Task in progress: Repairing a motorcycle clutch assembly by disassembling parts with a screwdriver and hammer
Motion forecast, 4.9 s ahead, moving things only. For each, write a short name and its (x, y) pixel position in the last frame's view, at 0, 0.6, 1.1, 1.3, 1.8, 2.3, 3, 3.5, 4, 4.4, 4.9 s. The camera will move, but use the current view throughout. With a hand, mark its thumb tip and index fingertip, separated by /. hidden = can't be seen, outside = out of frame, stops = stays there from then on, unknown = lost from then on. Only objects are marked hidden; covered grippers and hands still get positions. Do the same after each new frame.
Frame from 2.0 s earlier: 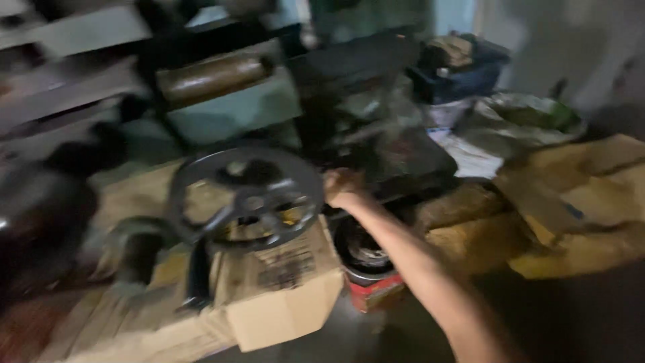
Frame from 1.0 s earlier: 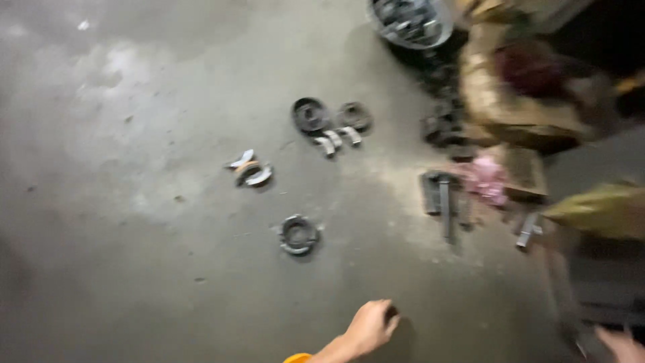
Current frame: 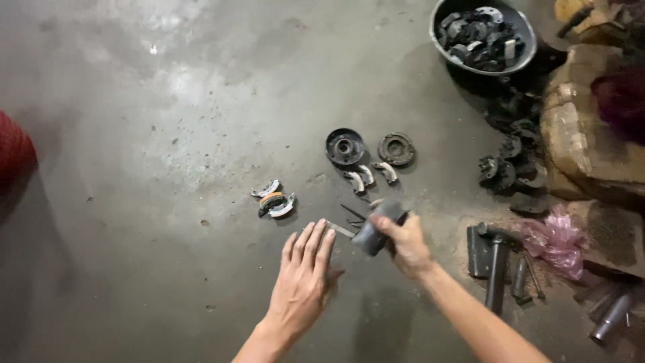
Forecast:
screwdriver with thick dark cylindrical handle: (373, 232) (380, 304) (359, 271) (360, 262) (365, 256) (364, 260) (363, 255) (366, 258) (370, 261) (368, 256) (369, 249)
dark round clutch base plate: (315, 302) (315, 302) (290, 266) (288, 259) (289, 258) (297, 258) (307, 262) (318, 262) (317, 265) (317, 266) (321, 275)
flat black retaining ring with three tabs: (315, 299) (315, 299) (290, 266) (288, 259) (289, 257) (296, 256) (306, 260) (312, 262) (317, 263) (316, 264) (320, 272)
left hand: (341, 271)/(329, 232) (332, 309)/(323, 302) (332, 303)/(311, 264) (333, 302)/(311, 264) (329, 285)/(314, 256) (323, 266)/(318, 265) (312, 260)/(314, 258) (316, 298)/(329, 249) (331, 293)/(307, 255) (330, 292)/(307, 255) (326, 266)/(317, 262)
right hand: (375, 222)/(372, 206) (368, 300)/(368, 300) (338, 269)/(329, 260) (336, 272)/(326, 262) (341, 267)/(333, 261) (348, 267)/(335, 261) (353, 258)/(353, 256) (359, 271)/(361, 262) (339, 266)/(335, 255) (338, 265)/(331, 256) (347, 270)/(336, 263)

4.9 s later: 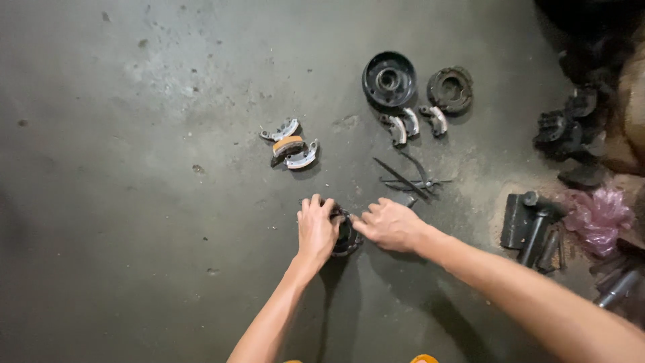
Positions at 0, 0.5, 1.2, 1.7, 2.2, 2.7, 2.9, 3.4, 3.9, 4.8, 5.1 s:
screwdriver with thick dark cylindrical handle: (399, 209) (387, 254) (386, 214) (412, 231) (400, 217) (400, 214) (401, 206) (399, 202) (397, 197) (392, 188) (392, 188)
metal hammer: (536, 232) (536, 232) (536, 232) (536, 232) (536, 232) (536, 232) (536, 232) (536, 232) (536, 232) (536, 216) (431, 251)
dark round clutch base plate: (341, 233) (342, 232) (336, 231) (335, 229) (339, 223) (338, 223) (341, 220) (343, 233) (350, 222) (354, 229) (342, 227)
flat black retaining ring with three tabs: (341, 231) (342, 231) (337, 232) (336, 229) (339, 223) (338, 223) (341, 220) (342, 231) (351, 221) (354, 228) (341, 224)
left hand: (342, 219)/(333, 214) (343, 218)/(337, 212) (294, 205)/(299, 203) (344, 251)/(331, 204) (347, 248)/(322, 204) (348, 247)/(322, 205) (350, 239)/(324, 208) (339, 216)/(336, 216) (340, 211)/(340, 205) (310, 228)/(300, 196) (350, 250)/(329, 204)
right hand: (369, 229)/(356, 219) (358, 219)/(356, 216) (383, 222)/(380, 220) (379, 230)/(376, 214) (361, 225)/(353, 212) (361, 222)/(354, 210) (361, 218)/(354, 207) (366, 220)/(354, 214) (359, 206)/(360, 205) (526, 227)/(533, 230) (427, 264)/(439, 237)

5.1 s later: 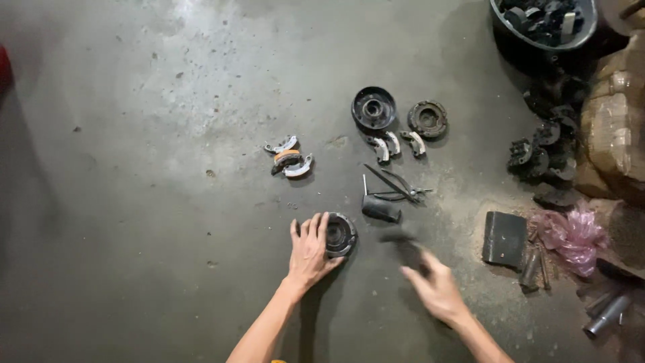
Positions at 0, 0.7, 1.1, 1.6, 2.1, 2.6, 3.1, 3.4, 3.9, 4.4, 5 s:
metal hammer: (413, 257) (368, 252) (387, 265) (378, 253) (356, 248) (462, 237) stops
dark round clutch base plate: (335, 235) (331, 237) (328, 242) (326, 238) (344, 230) (347, 222) stops
flat black retaining ring with three tabs: (335, 234) (332, 236) (319, 211) (291, 203) stops
worn curved clutch shoe: hidden hidden hidden hidden hidden (335, 223) (329, 226) (318, 224) (317, 221) (323, 219) (320, 229)
left hand: (342, 259)/(323, 213) (338, 259)/(315, 214) (309, 213)/(309, 206) (329, 258)/(302, 212) (343, 257)/(329, 206) (337, 234)/(332, 215) (328, 237)/(320, 223) (321, 235)/(317, 222) (308, 224)/(310, 213) (315, 226)/(315, 207) (316, 233)/(316, 212)
right hand: (409, 268)/(423, 247) (368, 272)/(369, 244) (387, 283)/(392, 264) (377, 272)/(378, 250) (357, 265)/(356, 240) (456, 252)/(467, 233) (362, 227)/(360, 223) (370, 217)/(370, 216) (408, 179)/(409, 176) (435, 195)/(438, 191) (382, 203)/(371, 198)

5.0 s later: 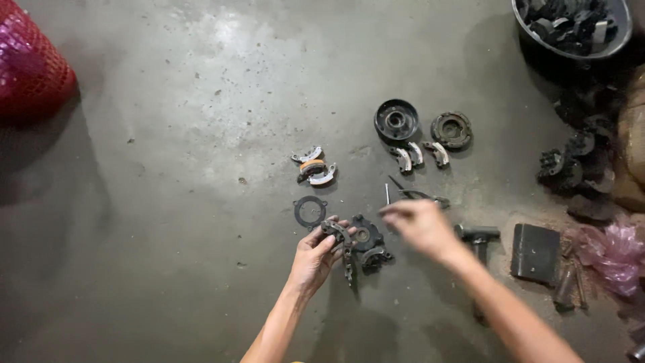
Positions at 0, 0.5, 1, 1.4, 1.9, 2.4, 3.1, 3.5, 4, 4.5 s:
worn curved clutch shoe: (337, 233) (325, 233) (315, 241) (257, 231) stops
worn curved clutch shoe: (350, 268) (350, 268) (350, 268) (350, 268) (336, 238) (324, 223) (283, 225) (273, 236) stops
worn curved clutch shoe: (375, 258) (375, 258) (375, 258) (375, 258) (375, 258) (375, 258) (375, 258) (366, 253) (348, 240) (345, 228)
thin metal hook rod: (413, 211) (381, 231) (383, 236) (399, 210) (406, 219) (377, 222) (404, 208) (401, 217) (395, 232) (381, 250)
left hand: (332, 238)/(333, 217) (327, 239)/(327, 221) (318, 240)/(311, 231) (322, 241)/(315, 233) (334, 234)/(337, 228) (326, 226)/(322, 212) (289, 233)/(283, 222) (344, 249)/(344, 240) (344, 225)/(354, 236) (342, 230)/(341, 219)
right hand: (399, 212)/(388, 206) (343, 236)/(345, 236) (341, 244)/(354, 238) (372, 197)/(374, 199) (371, 215)/(368, 212) (344, 223)/(344, 221) (372, 201)/(376, 199) (376, 244)/(376, 240) (361, 236)/(361, 231) (356, 235)/(355, 230)

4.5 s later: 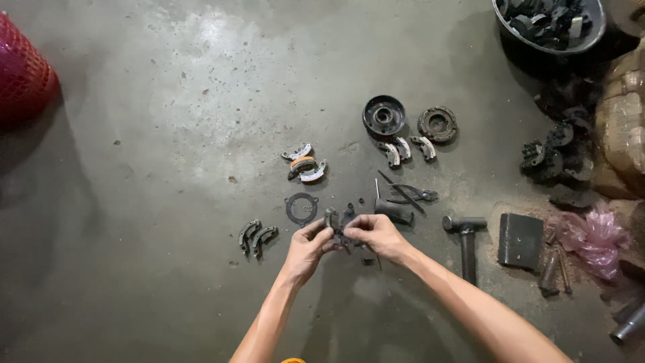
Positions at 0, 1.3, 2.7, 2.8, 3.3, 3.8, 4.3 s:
worn curved clutch shoe: (248, 235) (248, 235) (255, 233) (257, 234) (302, 251) (517, 161) hidden
worn curved clutch shoe: (264, 240) (264, 240) (264, 235) (267, 237) (305, 256) (522, 164) hidden
worn curved clutch shoe: (336, 227) (326, 228) (273, 236) (276, 238) (304, 261) (517, 171) hidden
thin metal hook rod: (371, 247) (371, 225) (417, 245) stops
left hand: (332, 229)/(331, 218) (324, 232)/(322, 213) (274, 247)/(262, 225) (270, 250)/(264, 225) (296, 261)/(302, 253) (345, 249)/(340, 218) (337, 269)/(343, 244)
right hand: (346, 233)/(346, 228) (344, 229)/(346, 230) (329, 238)/(326, 234) (303, 238)/(302, 233) (318, 280)/(305, 238) (515, 159)/(524, 156) (573, 126)/(578, 122)

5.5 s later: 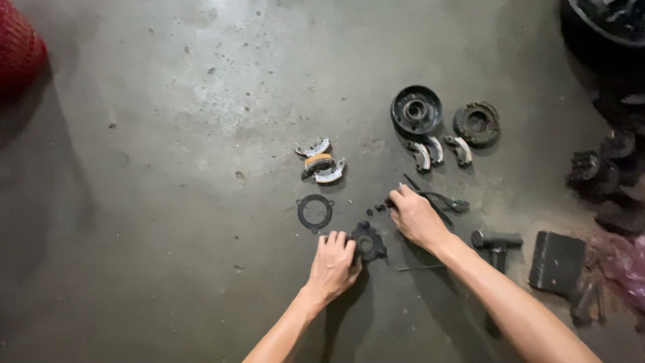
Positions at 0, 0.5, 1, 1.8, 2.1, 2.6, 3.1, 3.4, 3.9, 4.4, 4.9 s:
silver clutch shoe with orange lining: (332, 173) (322, 172) (349, 250) (367, 254) (381, 255) (373, 267) (364, 279) (356, 272) (356, 272) (356, 272) hidden
silver clutch shoe with orange lining: (317, 163) (317, 163) (317, 163) (317, 163) (317, 163) (317, 163) (317, 163) (317, 163) (308, 158) (341, 227) (365, 261)
small dark clutch spring: (313, 272) (313, 272) (313, 272) (313, 272) hidden hidden hidden (311, 263) (341, 197) stops
left hand: (356, 258)/(350, 247) (322, 187)/(319, 177) (340, 258)/(347, 236) (362, 254)/(360, 252) (341, 262)/(338, 251) (338, 246)/(335, 241) (326, 241)/(322, 230) (312, 267)/(310, 260) (304, 171)/(295, 155) (332, 236)/(328, 227) (363, 268)/(357, 264)
right hand: (393, 213)/(395, 205) (377, 242)/(373, 231) (365, 276)/(364, 241) (374, 261)/(376, 251) (380, 259)/(380, 253) (374, 256)/(375, 256) (370, 262)/(371, 258) (414, 265)/(410, 257) (411, 242)/(410, 235) (359, 231)/(358, 210) (374, 271)/(375, 264)

